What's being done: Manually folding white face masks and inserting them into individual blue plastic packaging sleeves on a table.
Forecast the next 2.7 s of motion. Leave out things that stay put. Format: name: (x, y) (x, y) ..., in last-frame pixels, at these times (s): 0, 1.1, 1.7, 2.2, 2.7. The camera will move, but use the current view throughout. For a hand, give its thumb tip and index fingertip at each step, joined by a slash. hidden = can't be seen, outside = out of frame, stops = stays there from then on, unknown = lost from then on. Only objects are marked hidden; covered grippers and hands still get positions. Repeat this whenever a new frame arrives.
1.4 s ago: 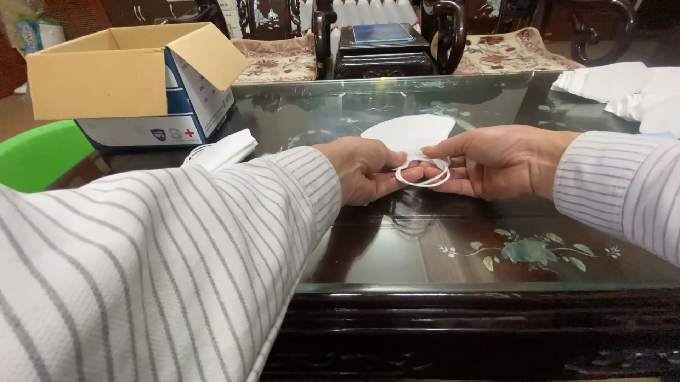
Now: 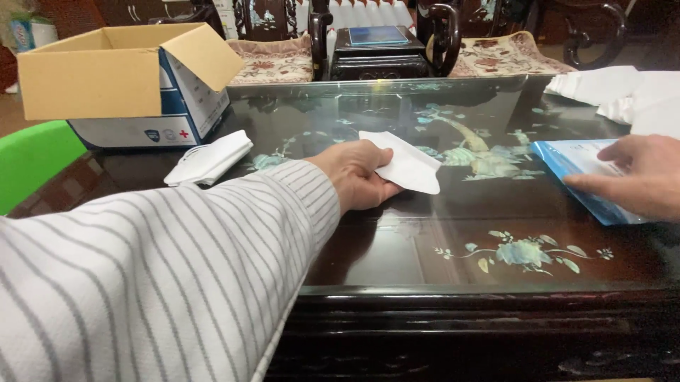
white folded face mask: (404, 162) (440, 173) hidden hidden hidden
blue and white plastic packaging sleeve: (591, 178) (465, 176) (467, 178) (471, 182) (472, 182)
left hand: (390, 155)/(390, 150) (437, 144)/(450, 145) (397, 216)/(412, 215) (413, 207)/(413, 206) (437, 179)/(431, 173)
right hand: (564, 172)/(603, 154) (464, 146)/(461, 157) (471, 153)/(466, 137) (466, 160)/(461, 142) (461, 163)/(459, 146)

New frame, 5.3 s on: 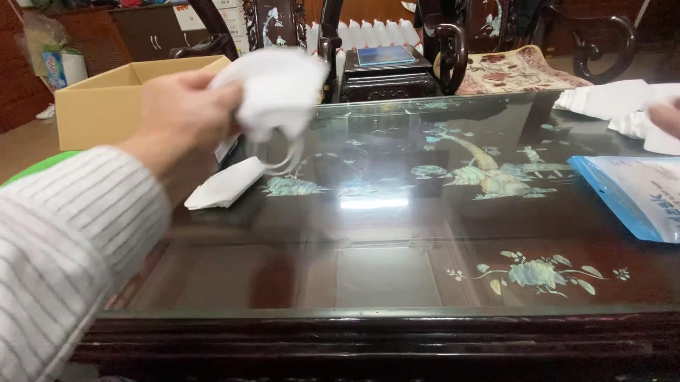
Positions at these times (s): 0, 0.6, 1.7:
white folded face mask: (275, 90) (420, 166) (430, 168)
left hand: (246, 90)/(248, 92) (410, 175)/(409, 180) (406, 180)/(415, 175)

